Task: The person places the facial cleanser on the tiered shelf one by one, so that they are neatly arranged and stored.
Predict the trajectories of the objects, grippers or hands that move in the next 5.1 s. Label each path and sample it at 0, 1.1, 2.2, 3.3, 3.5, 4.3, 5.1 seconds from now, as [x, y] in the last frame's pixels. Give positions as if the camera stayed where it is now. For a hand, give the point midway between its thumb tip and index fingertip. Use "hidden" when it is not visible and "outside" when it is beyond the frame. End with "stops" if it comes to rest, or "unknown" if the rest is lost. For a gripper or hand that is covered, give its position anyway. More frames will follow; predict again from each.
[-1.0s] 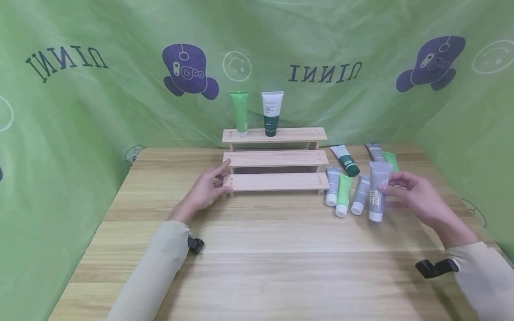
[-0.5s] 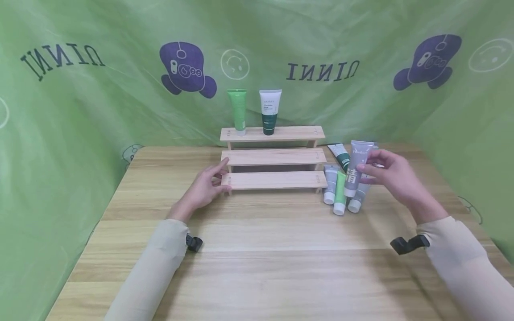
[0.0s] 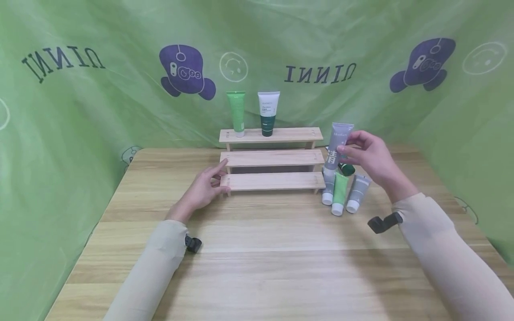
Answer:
purple-gray cleanser tube with large white character: [337, 147] [312, 113] [306, 110] stops
right hand: [341, 144] [317, 109] [311, 106] [310, 106] [310, 107] [318, 109] [345, 144]

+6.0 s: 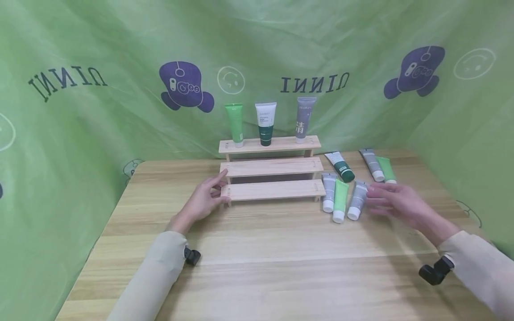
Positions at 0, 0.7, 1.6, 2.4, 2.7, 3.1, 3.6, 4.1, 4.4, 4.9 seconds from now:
gray cleanser tube with white cap: [357, 201] [357, 201] [361, 205] [369, 212] [370, 208] [376, 208] [371, 202] [353, 198] [339, 194] [313, 186]
right hand: [373, 189] [366, 198] [365, 201] [371, 206] [375, 200] [383, 200] [381, 197] [361, 192] [345, 189] [318, 181]

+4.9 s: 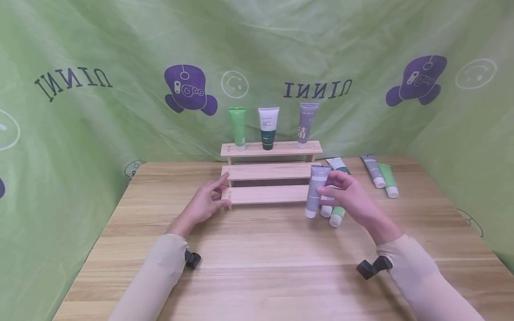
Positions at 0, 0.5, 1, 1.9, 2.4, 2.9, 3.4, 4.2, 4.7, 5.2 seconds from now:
gray cleanser tube with white cap: [316, 191] [293, 181] [271, 165] [248, 152] [243, 151] [240, 154] stops
right hand: [320, 186] [296, 173] [273, 159] [249, 145] [244, 145] [241, 148] [242, 149] [244, 151] [253, 156] [271, 166]

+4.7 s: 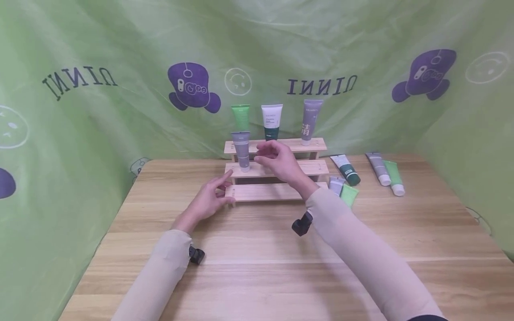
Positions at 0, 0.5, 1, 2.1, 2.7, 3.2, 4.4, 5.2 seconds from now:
right hand: [256, 154] [274, 164] [312, 181] [368, 197] [368, 198] [360, 197] [352, 198] [352, 202]

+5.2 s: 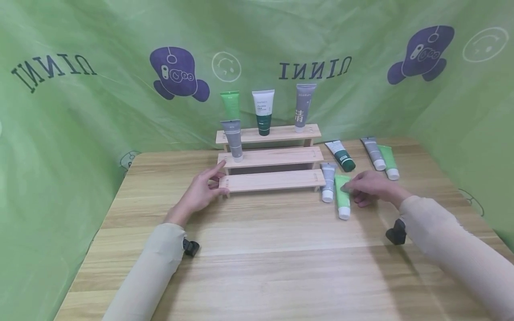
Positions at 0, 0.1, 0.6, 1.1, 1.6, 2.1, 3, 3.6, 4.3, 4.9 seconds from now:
light green cleanser tube with white cap: [343, 196] [346, 198] [349, 199] [349, 199] [351, 199] [353, 198] [337, 192] [316, 180] [292, 161] [275, 143]
right hand: [347, 190] [348, 191] [349, 191] [350, 189] [353, 190] [358, 189] [344, 185] [322, 173] [296, 154] [278, 136]

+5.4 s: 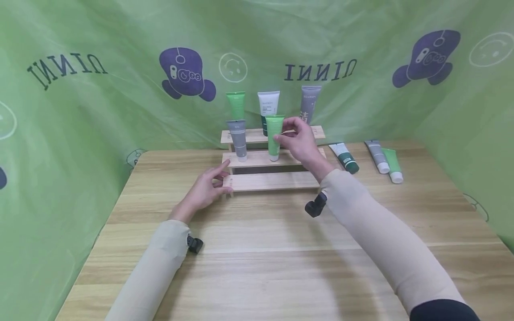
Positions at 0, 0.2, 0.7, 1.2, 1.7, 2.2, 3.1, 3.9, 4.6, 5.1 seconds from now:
right hand: [278, 130] [276, 130] [272, 132] [274, 133] [274, 133] [278, 135] [302, 143] [324, 164] [337, 174] [340, 175]

